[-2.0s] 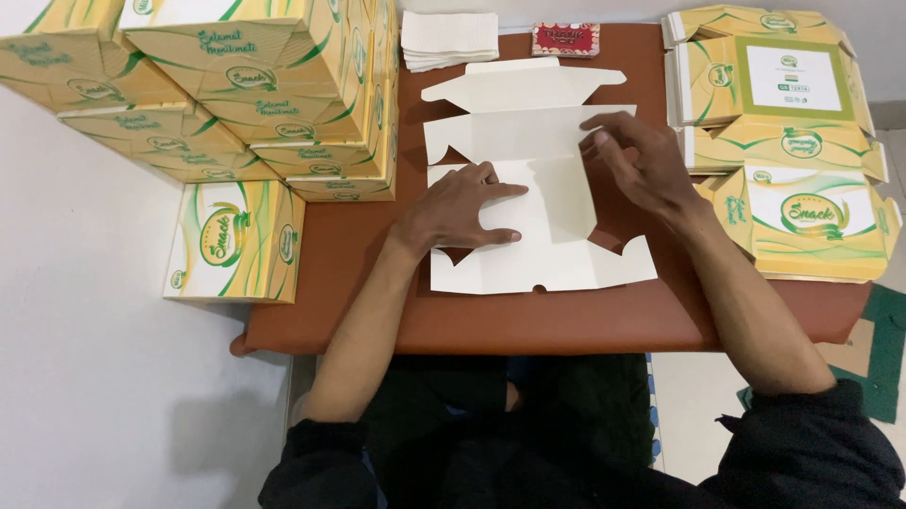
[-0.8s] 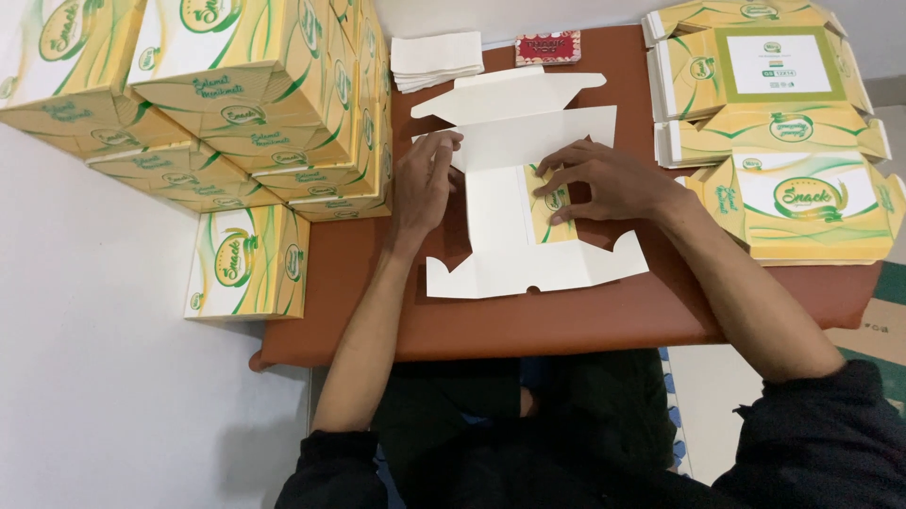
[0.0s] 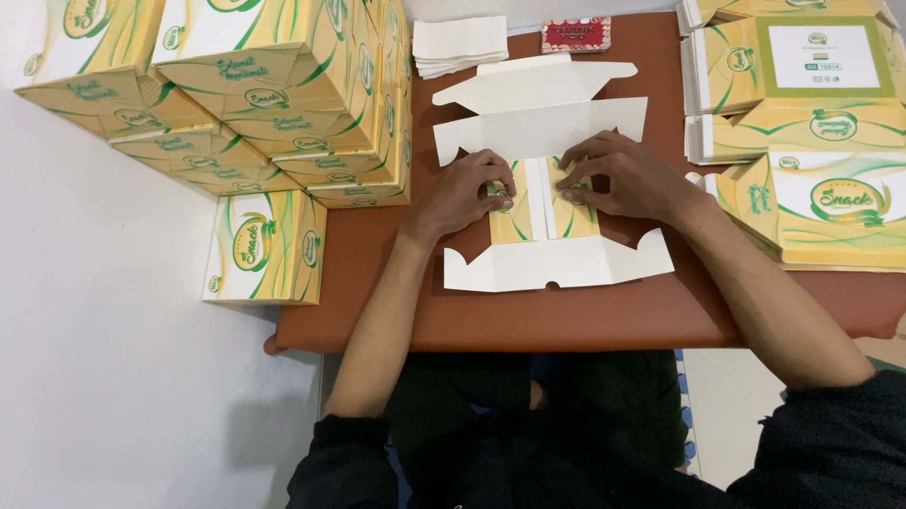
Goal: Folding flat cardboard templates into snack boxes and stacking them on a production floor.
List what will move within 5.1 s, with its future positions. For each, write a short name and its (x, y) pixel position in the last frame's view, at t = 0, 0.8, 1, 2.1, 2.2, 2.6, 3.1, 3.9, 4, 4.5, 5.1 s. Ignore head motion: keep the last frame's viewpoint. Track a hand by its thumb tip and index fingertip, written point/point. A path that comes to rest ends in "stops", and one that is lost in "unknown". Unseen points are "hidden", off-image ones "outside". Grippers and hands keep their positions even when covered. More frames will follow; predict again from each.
yellow snack box folded from a template: (538, 189) (536, 192) (536, 192) (544, 188) (545, 188) (540, 188) (539, 186) (549, 168) (556, 168) (619, 183) (637, 168)
left hand: (510, 204)/(510, 199) (506, 207)/(510, 199) (505, 208)/(510, 198) (534, 259)/(538, 168) (532, 259)/(538, 168) (527, 254)/(533, 172) (523, 252)/(534, 178) (502, 247)/(533, 180) (501, 235)/(534, 176) (507, 204)/(503, 169) (511, 176)/(505, 134)
right hand: (568, 198)/(569, 189) (569, 197)/(568, 188) (570, 194)/(569, 187) (621, 106)/(629, 66) (619, 110)/(625, 70) (610, 117)/(616, 74) (605, 116)/(599, 92) (617, 137)/(641, 54) (651, 127)/(683, 44) (702, 230)/(790, 175) (587, 256)/(579, 237)

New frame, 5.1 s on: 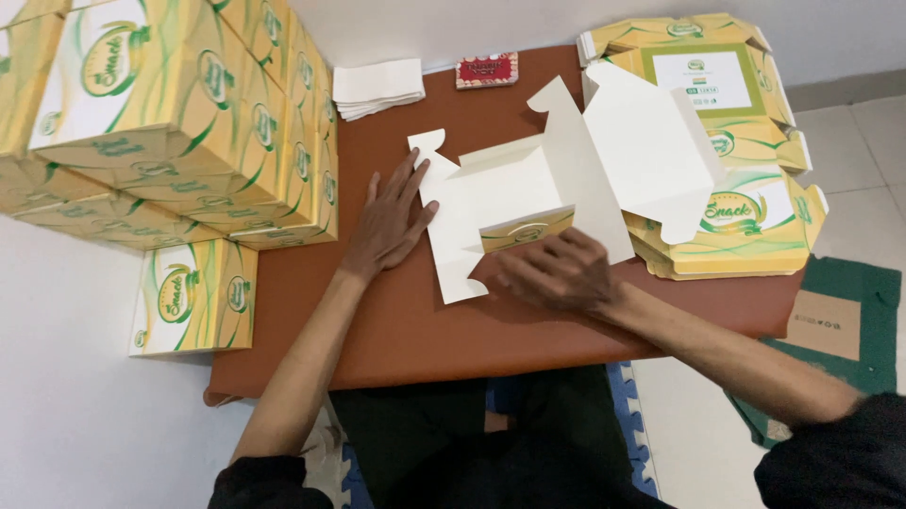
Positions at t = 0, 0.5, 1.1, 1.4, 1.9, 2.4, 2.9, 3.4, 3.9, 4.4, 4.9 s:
yellow snack box folded from a template: (552, 184) (539, 180) (503, 173) (502, 150) (488, 156) (486, 158) (483, 159) (480, 159) (487, 162) (477, 166) (476, 166)
left hand: (434, 200)/(429, 160) (433, 201)/(425, 162) (389, 243)/(426, 217) (408, 265)/(431, 220) (439, 218)/(434, 205) (450, 215)/(438, 199) (457, 221)/(440, 200) (462, 222)/(457, 189) stops
right hand: (509, 270)/(502, 253) (510, 222)/(509, 199) (494, 207)/(499, 201) (485, 188)/(488, 186) (470, 208)/(469, 204) (473, 213)/(467, 205) (472, 220)/(458, 206) (471, 224)/(465, 212) (568, 216)/(522, 193) (523, 202)/(523, 198) (502, 211)/(501, 202)

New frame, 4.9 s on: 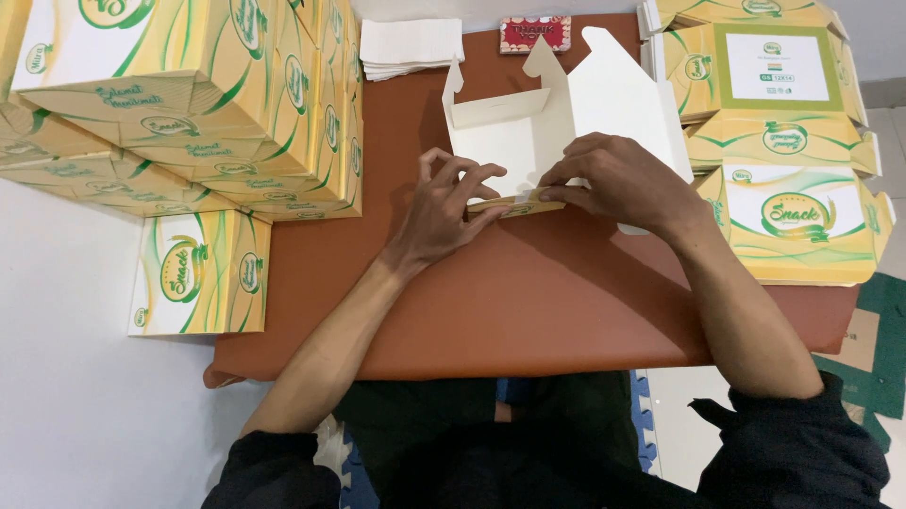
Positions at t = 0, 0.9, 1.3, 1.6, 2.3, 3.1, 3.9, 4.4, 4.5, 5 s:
yellow snack box folded from a template: (531, 144) (526, 161) (521, 171) (534, 170) (510, 134) (507, 132) (512, 112) (504, 122) (506, 128) (508, 128)
left hand: (504, 204)/(506, 169) (470, 216)/(483, 181) (422, 207)/(450, 170) (485, 233)/(506, 198) (491, 193)/(498, 159) (497, 192)/(499, 147) (487, 204)/(499, 185) (491, 171)/(484, 164) (492, 170)/(482, 163) (498, 181)/(507, 158)
right hand: (555, 197)/(554, 186) (540, 222)/(547, 219) (595, 180)/(574, 176) (594, 128)/(575, 136) (532, 249)/(510, 212) (538, 191)/(542, 181) (561, 160)/(558, 156) (550, 179)/(557, 169) (542, 191)/(553, 175) (534, 197)/(542, 180)

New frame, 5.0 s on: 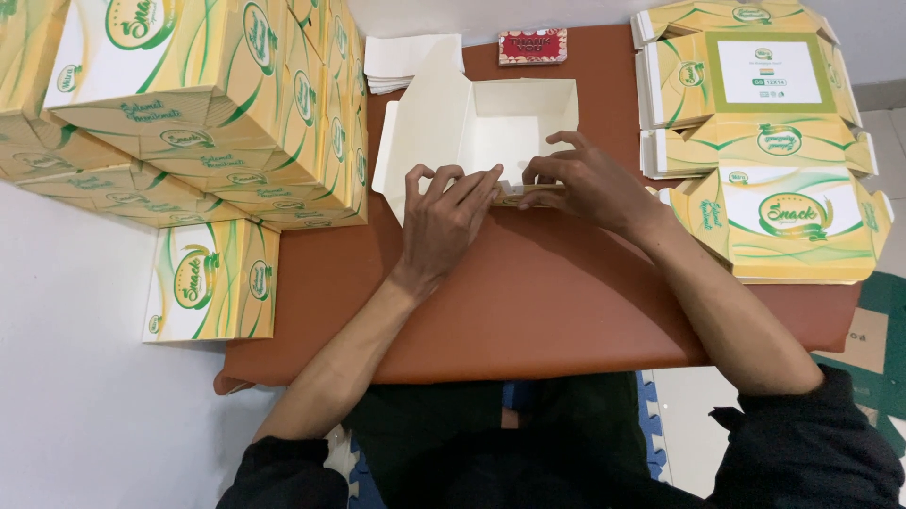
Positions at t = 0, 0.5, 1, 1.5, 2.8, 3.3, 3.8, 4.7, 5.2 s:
yellow snack box folded from a template: (503, 139) (503, 139) (513, 166) (511, 194) (510, 200) (512, 203) (507, 209) (516, 203) (512, 190)
red thank-you card: (532, 48) (532, 48) (532, 48) (532, 48) (542, 152) (520, 230) stops
white folded napkin: (399, 55) (399, 55) (399, 55) (399, 55) (399, 55) (399, 55) (390, 60) (464, 211) (476, 215)
left hand: (494, 189)/(502, 166) (506, 203)/(514, 185) (481, 212)/(489, 213) (463, 202)/(454, 218) (466, 198)/(457, 216) (470, 205)/(463, 213) (472, 205)/(467, 212) (472, 201)/(464, 215) (404, 153)/(422, 124)
right hand: (530, 204)/(537, 188) (524, 208)/(534, 182) (558, 136)/(573, 128) (599, 93)/(603, 97) (530, 158)/(530, 137) (443, 62)/(439, 51) (431, 69)/(429, 58) (539, 213)/(532, 185) (565, 109)/(569, 91)

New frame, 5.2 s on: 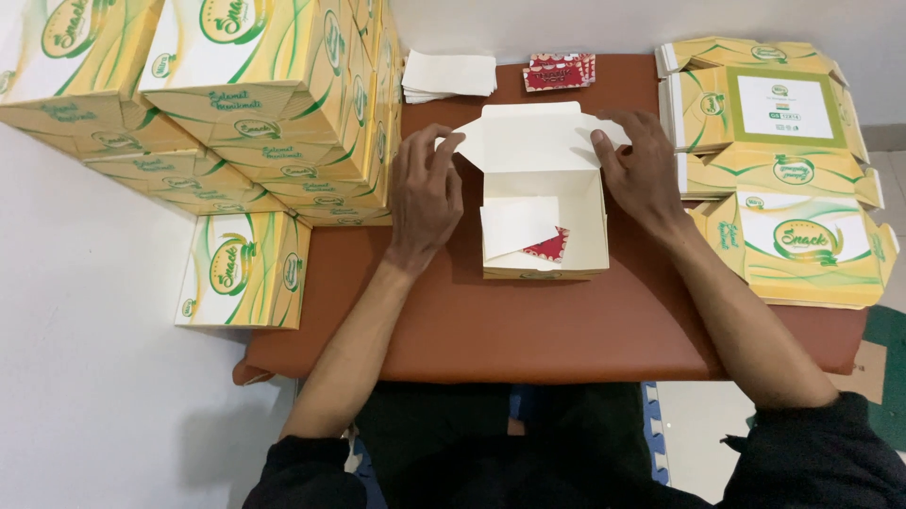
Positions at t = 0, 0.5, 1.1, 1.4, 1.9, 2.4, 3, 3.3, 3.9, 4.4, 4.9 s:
yellow snack box folded from a template: (542, 205) (539, 206) (545, 196) (540, 179) (546, 171) (537, 176) (539, 172) (535, 169) (531, 166) stops
left hand: (443, 164)/(464, 138) (494, 222)/(499, 130) (464, 159)/(446, 124) (455, 154)/(448, 117) (470, 161)/(466, 128) (480, 175)/(481, 131) (474, 183)/(485, 145) (483, 195)/(485, 150) (499, 192)/(517, 172) stops
right hand: (596, 133)/(600, 117) (601, 133)/(601, 122) (616, 130)/(631, 111) (617, 127)/(661, 98) (602, 136)/(629, 110) (594, 152)/(597, 121) (588, 159)/(585, 134) (584, 199)/(572, 145) (561, 195)/(541, 172) stops

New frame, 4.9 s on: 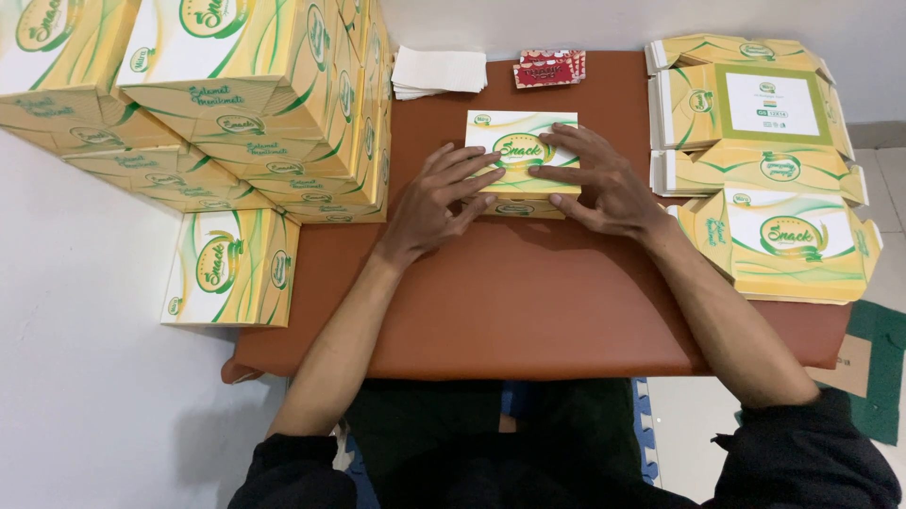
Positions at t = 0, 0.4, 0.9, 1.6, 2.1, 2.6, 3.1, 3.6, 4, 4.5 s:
yellow snack box folded from a template: (521, 161) (518, 160) (511, 151) (546, 111) (397, 273) (194, 270) stops
flat yellow snack box template: (770, 167) (770, 167) (770, 167) (770, 167) (770, 167) (770, 167) (770, 167) (770, 167) (770, 167) (759, 194)
left hand: (494, 196)/(507, 172) (497, 200)/(513, 182) (500, 206)/(507, 169) (461, 181)/(450, 117) (462, 172)/(464, 148) (489, 174)/(484, 137) (484, 182)/(484, 147) (485, 193)/(483, 155) (479, 196)/(473, 157) (480, 198)/(476, 160)
right hand: (552, 195)/(532, 174) (540, 203)/(529, 176) (545, 186)/(540, 150) (601, 146)/(597, 104) (454, 291)/(418, 255) (234, 307)/(200, 301) (213, 322)/(171, 318) (449, 248)/(439, 218) (713, 233)/(774, 210) (736, 249)/(743, 238)

